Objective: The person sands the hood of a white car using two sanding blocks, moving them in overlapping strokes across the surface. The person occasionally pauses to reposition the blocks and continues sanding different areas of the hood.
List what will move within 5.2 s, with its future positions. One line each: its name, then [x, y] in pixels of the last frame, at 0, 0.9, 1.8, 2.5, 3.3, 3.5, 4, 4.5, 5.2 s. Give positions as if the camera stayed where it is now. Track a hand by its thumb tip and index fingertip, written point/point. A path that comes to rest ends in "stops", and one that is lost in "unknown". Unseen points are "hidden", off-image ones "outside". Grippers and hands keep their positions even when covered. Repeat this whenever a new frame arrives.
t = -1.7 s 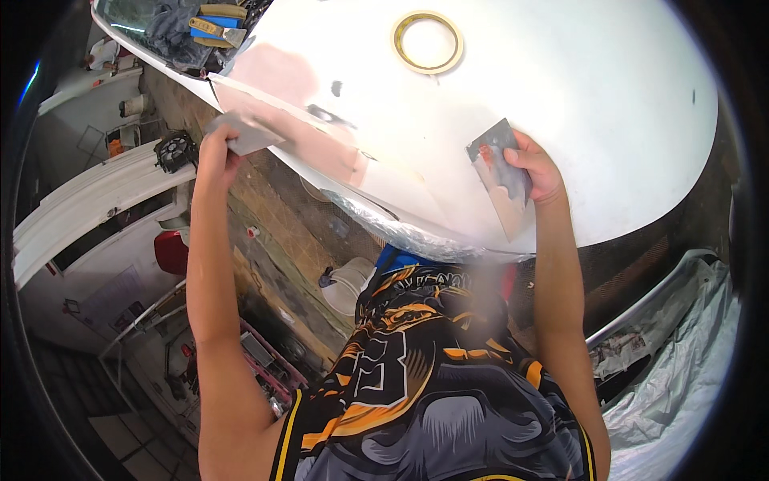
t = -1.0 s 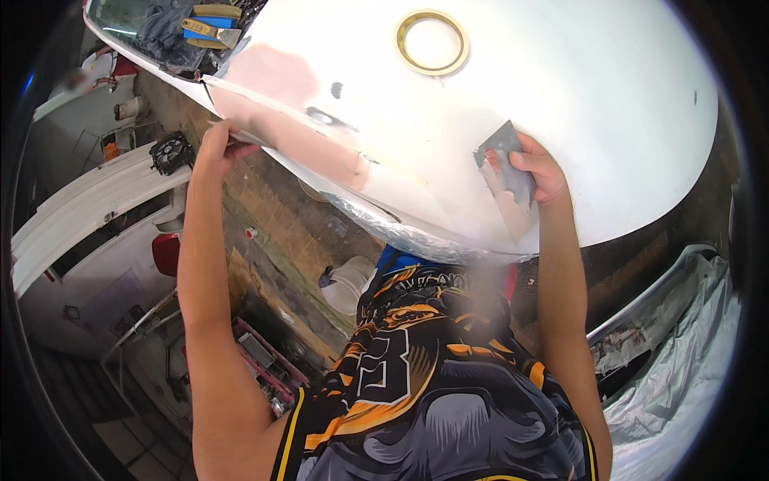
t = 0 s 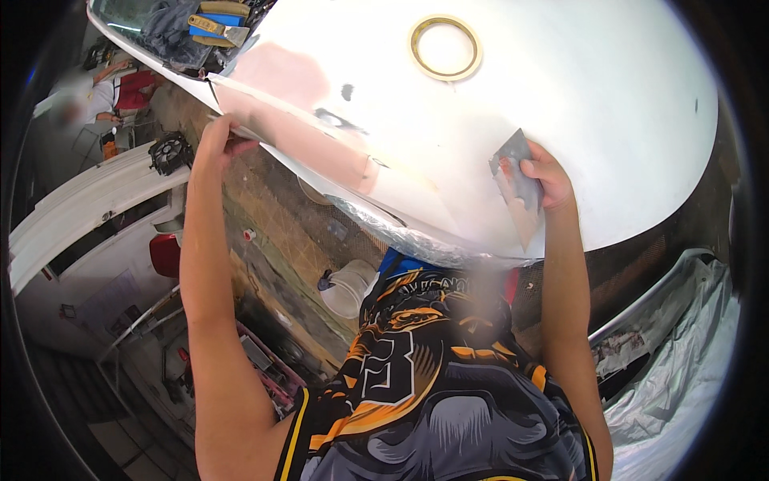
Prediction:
plain metal filler spreader: [245, 131] [352, 237] [239, 171] [262, 165] [263, 170] [269, 140] [288, 120] [318, 128] [313, 142]
metal spreader with pink filler and red hardener: [518, 186] [406, 217] [451, 215] [436, 244] [434, 239] [429, 233] [426, 242] stops
left hand: [236, 120]/[243, 119] [347, 252]/[367, 246] [241, 186]/[240, 158] [250, 182]/[268, 154] [256, 184]/[268, 156] [258, 155]/[275, 128] [274, 138]/[297, 111] [300, 146]/[327, 117] [296, 159]/[323, 132]
right hand: [523, 165]/[496, 140] [416, 198]/[405, 182] [468, 207]/[460, 189] [447, 238]/[446, 216] [443, 232]/[444, 210] [438, 228]/[441, 206] [437, 238]/[438, 217] unknown

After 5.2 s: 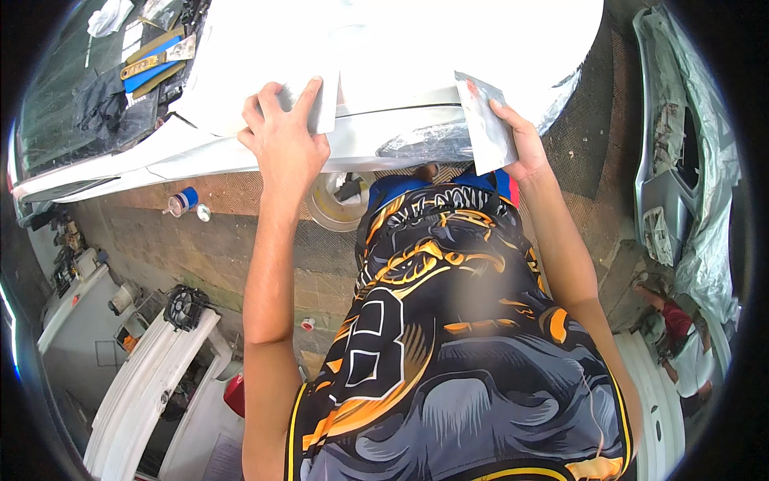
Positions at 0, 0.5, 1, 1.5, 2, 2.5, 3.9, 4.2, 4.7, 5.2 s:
plain metal filler spreader: [315, 103] [329, 135] [358, 188] [244, 125] [246, 99] [253, 114] [370, 200] [348, 168] [340, 94] [458, 107]
metal spreader with pink filler and red hardener: [485, 123] [472, 128] [421, 137] [449, 108] [469, 136] [462, 127] [407, 156] [496, 119] [511, 133] [492, 71]
left hand: [307, 138]/[319, 83] [327, 162]/[337, 113] [366, 215]/[366, 165] [250, 160]/[256, 105] [238, 134]/[250, 79] [249, 146]/[256, 92] [356, 227]/[384, 181] [333, 200]/[360, 144] [330, 138]/[352, 74] [447, 146]/[495, 97]
right hand: [493, 103]/[474, 96] [478, 104]/[462, 101] [425, 112]/[403, 109] [455, 77]/[430, 71] [474, 107]/[452, 100] [467, 101]/[448, 94] [405, 131]/[383, 124] [507, 91]/[478, 77] [524, 112]/[501, 103] [514, 60]/[481, 59]

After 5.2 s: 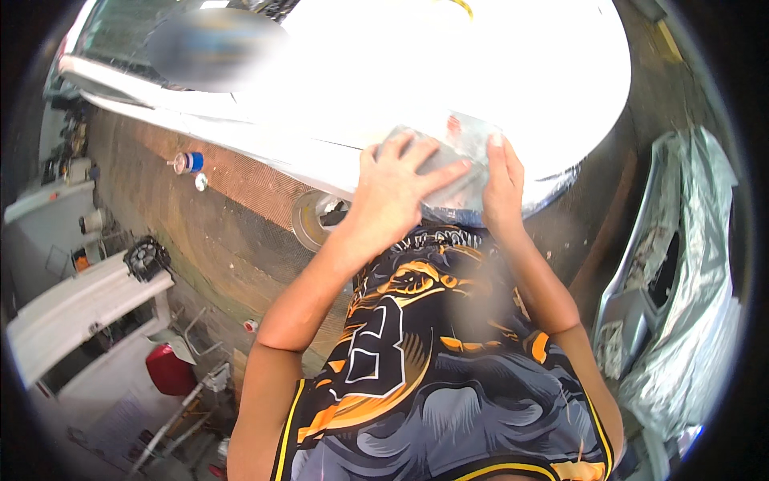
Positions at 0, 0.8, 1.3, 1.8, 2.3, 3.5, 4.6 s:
plain metal filler spreader: [430, 166] [351, 172] [271, 102] [277, 116] [360, 201] [273, 100] [291, 156]
metal spreader with pink filler and red hardener: [471, 147] [483, 155] [484, 178] [475, 173] [399, 122] [461, 163] [435, 171]
left hand: [411, 194]/[461, 167] [343, 193]/[367, 160] [257, 122]/[271, 84] [265, 137]/[280, 98] [335, 203]/[376, 185] [253, 114]/[271, 85] [282, 172]/[284, 135]
right hand: [491, 142]/[468, 135] [485, 132]/[473, 119] [493, 162]/[486, 146] [477, 149]/[473, 138] [395, 100]/[394, 93] [466, 141]/[463, 134] [435, 147]/[438, 140]

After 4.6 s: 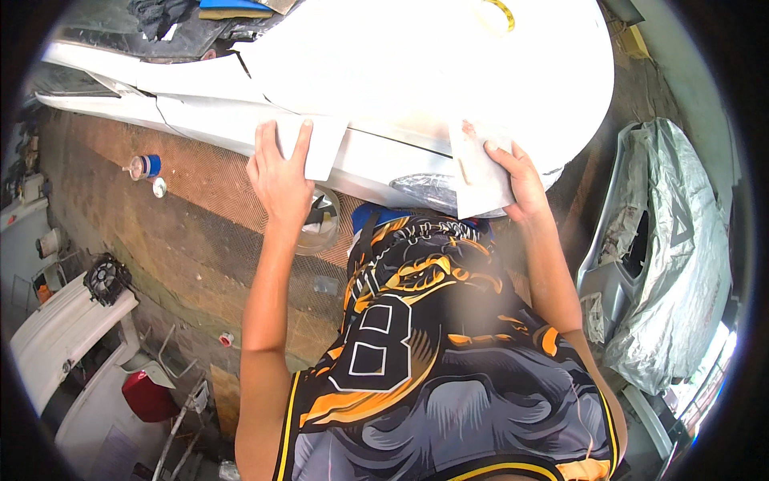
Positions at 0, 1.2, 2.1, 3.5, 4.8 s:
plain metal filler spreader: [312, 146] [307, 83] [308, 133] [362, 140] hidden
metal spreader with pink filler and red hardener: [481, 166] [508, 186] [490, 180] [511, 192] [504, 181]
left hand: [296, 166]/[308, 121] [278, 98]/[323, 70] [289, 149]/[326, 119] [330, 171]/[383, 123] [225, 134]/[210, 95]
right hand: [487, 143]/[478, 136] [521, 170]/[505, 158] [503, 158]/[486, 150] [524, 176]/[505, 162] [515, 167]/[499, 155]

